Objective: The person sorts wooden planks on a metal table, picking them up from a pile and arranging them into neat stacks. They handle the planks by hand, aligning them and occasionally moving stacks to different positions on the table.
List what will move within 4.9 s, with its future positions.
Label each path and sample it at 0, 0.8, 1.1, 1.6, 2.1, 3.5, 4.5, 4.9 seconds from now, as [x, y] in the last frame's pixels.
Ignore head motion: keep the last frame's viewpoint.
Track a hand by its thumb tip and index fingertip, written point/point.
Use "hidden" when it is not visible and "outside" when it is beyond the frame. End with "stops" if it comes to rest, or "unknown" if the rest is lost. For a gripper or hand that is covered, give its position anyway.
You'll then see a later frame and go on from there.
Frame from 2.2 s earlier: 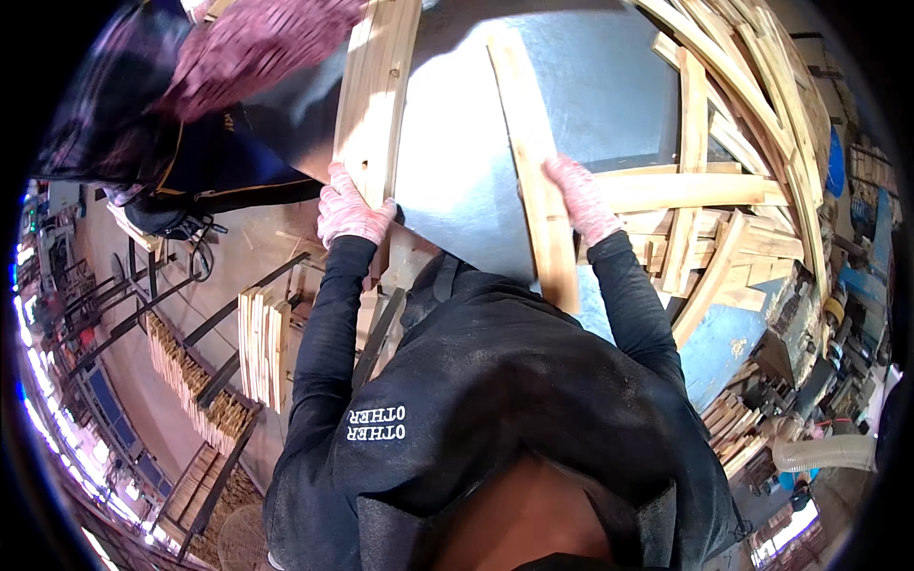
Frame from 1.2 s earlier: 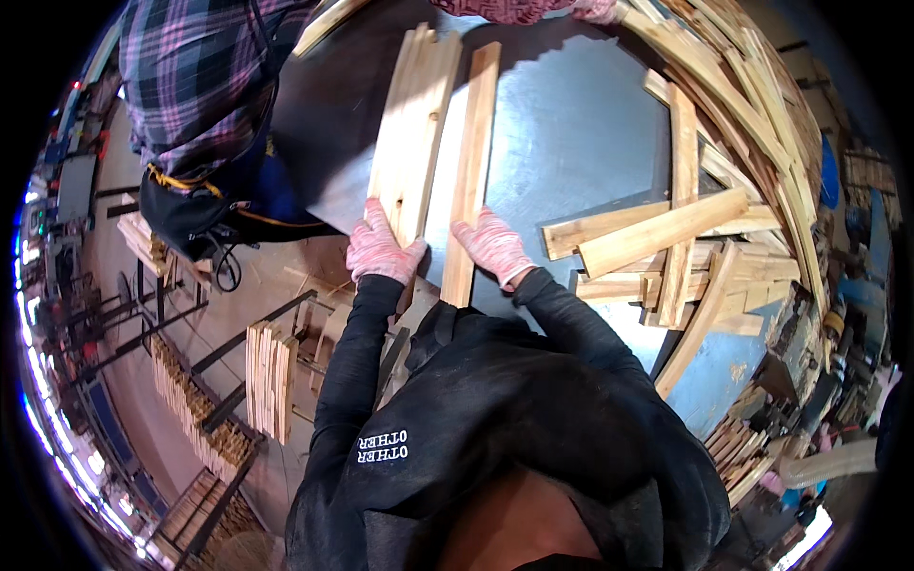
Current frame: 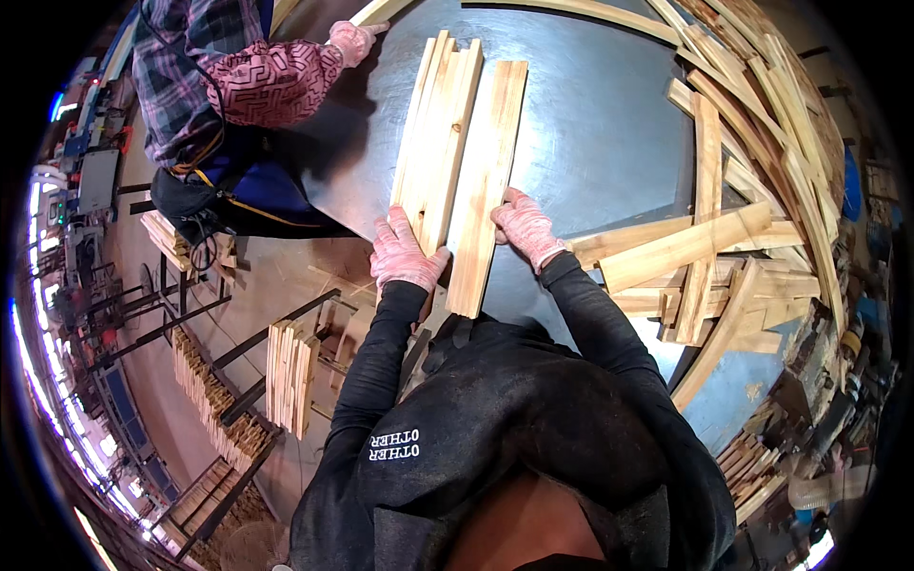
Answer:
stack of wooden planks: [436, 143] [414, 153] [399, 140] [385, 138] [385, 138] [385, 138] [363, 96] [368, 80]
long pale wooden plank: [494, 178] [452, 151] [416, 146] [504, 138] [582, 210] [433, 148] [344, 73] [340, 50]
left hand: [442, 253]/[388, 206] [383, 219]/[379, 209] [403, 205]/[349, 185] [470, 167]/[436, 132] [473, 92]/[545, 103] [447, 205]/[428, 188] [393, 178]/[353, 131] [392, 177]/[355, 131]
right hand: [490, 215]/[491, 205] [435, 213]/[466, 184] [414, 211]/[452, 173] [503, 227]/[526, 170] [551, 315]/[584, 262] [495, 275]/[513, 240] [440, 134]/[441, 108] [456, 91]/[434, 61]

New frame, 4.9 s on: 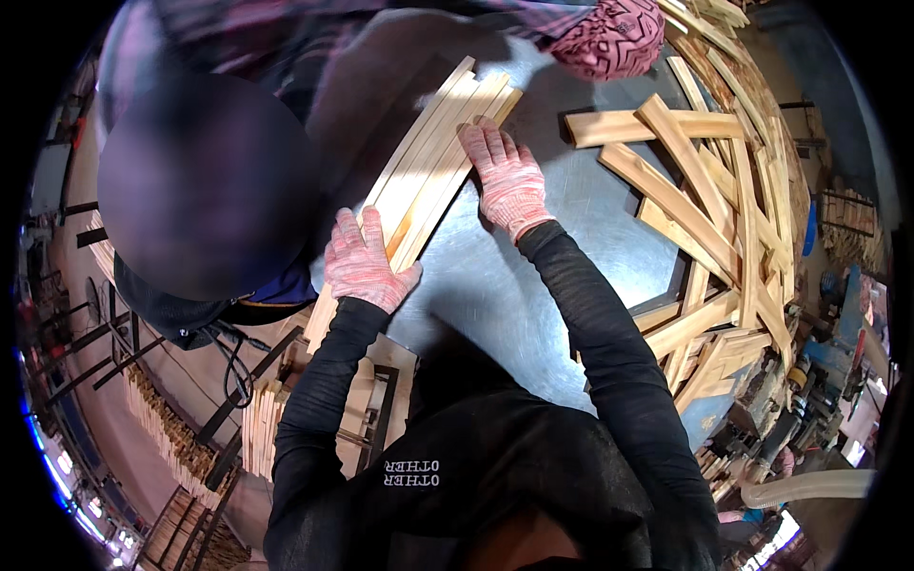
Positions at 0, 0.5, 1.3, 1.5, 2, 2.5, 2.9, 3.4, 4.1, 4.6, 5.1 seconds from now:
stack of wooden planks: [421, 178] [458, 171] [472, 389] stops
long pale wooden plank: [448, 186] [542, 216] [537, 378] [537, 378] [537, 378] [538, 349] [615, 348] [595, 374] [593, 408] [638, 407] [673, 467]
tan wooden plank with a knot: hidden [628, 152] [600, 182] [602, 208] [602, 218] [613, 263] stops
left hand: [408, 266]/[367, 208] [419, 284]/[370, 241] [501, 361]/[491, 316] [502, 356]/[493, 308] [520, 353]/[509, 316] [501, 300]/[483, 275] [532, 243]/[531, 231] [520, 184]/[534, 174] [523, 310]/[519, 301] [520, 313]/[522, 318] [548, 278]/[558, 283]
right hand: [485, 169]/[466, 128] [499, 181]/[484, 134] [595, 239]/[628, 207] [593, 266]/[627, 236] [593, 267]/[629, 240] [557, 304]/[588, 271] [539, 343]/[533, 321] [541, 357]/[537, 339] [553, 347]/[546, 330] [547, 352]/[542, 335] [564, 393]/[573, 367]

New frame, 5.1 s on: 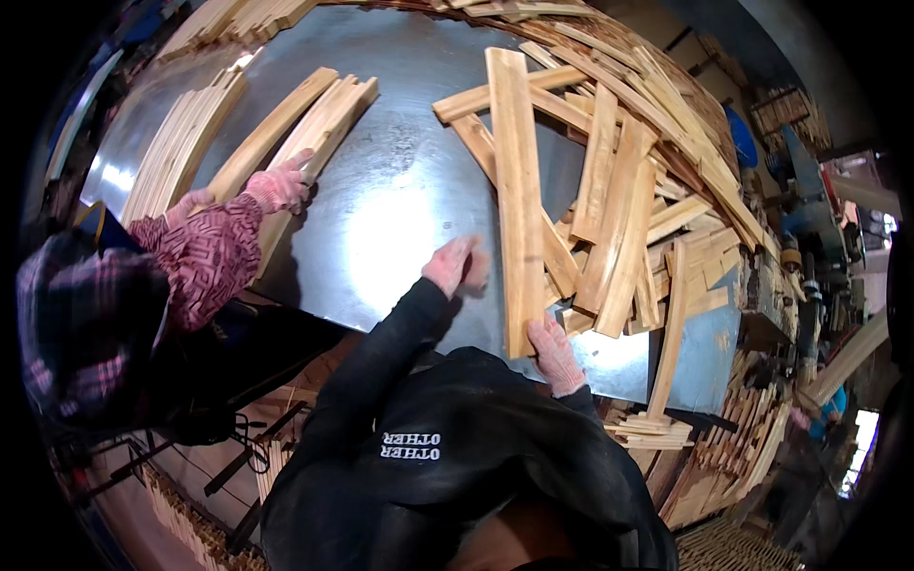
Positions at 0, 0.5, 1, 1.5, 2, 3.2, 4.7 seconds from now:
long pale wooden plank: [520, 197] [435, 231] [436, 244] [774, 411] [694, 475] [681, 449] hidden
tan wooden plank with a knot: [488, 157] [488, 157] [495, 177] [500, 195] [466, 178] [482, 197] [466, 228]
left hand: [463, 236]/[479, 243] [455, 134]/[469, 139] [428, 154]/[430, 149] [545, 253]/[547, 257] [500, 234]/[491, 229] [498, 279]/[501, 260] [467, 290]/[446, 263]
right hand: [524, 334]/[524, 310] [507, 323]/[512, 289] [518, 334]/[546, 286] [630, 403]/[665, 416] [628, 454]/[621, 462] [626, 447]/[628, 447] [663, 329]/[665, 321]

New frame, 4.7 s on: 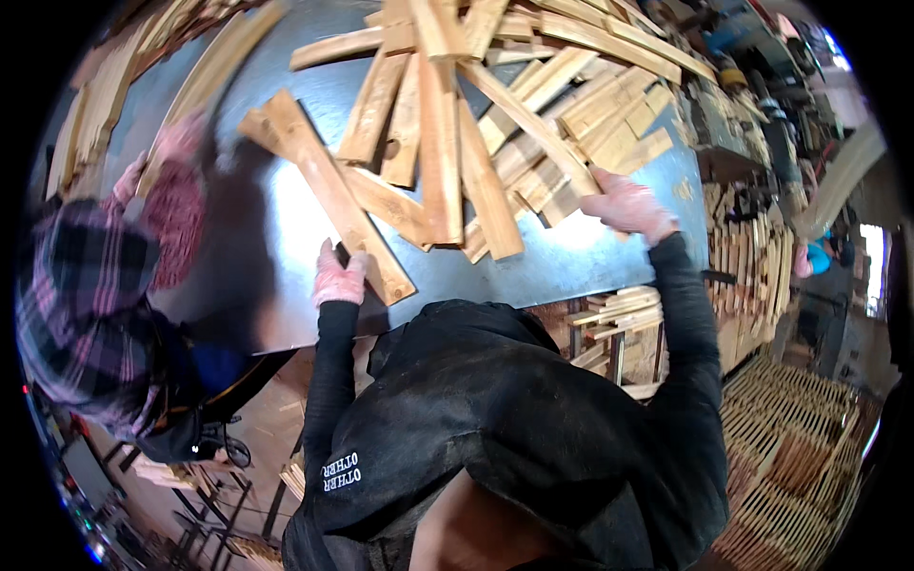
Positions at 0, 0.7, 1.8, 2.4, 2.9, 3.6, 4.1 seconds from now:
light wooden plank: [531, 126] [729, 277] [665, 373] [654, 337] hidden hidden hidden
tan wooden plank with a knot: [336, 193] [318, 152] [318, 152] [318, 152] [318, 152] [311, 235] [316, 208]
tan wooden plank: [364, 191] [364, 191] [364, 191] [364, 191] [364, 191] [331, 166] [325, 226]
left hand: [358, 254]/[330, 238] [635, 215]/[657, 187] [495, 188]/[491, 180] [470, 187]/[459, 177] [438, 191]/[416, 173] [333, 295]/[349, 278] [356, 253]/[369, 251]
right hand: [586, 207]/[591, 195] [730, 306]/[707, 284] [636, 373]/[626, 381] [625, 343]/[620, 350] [694, 322]/[696, 310] [373, 213]/[368, 162] [367, 281]/[367, 239]

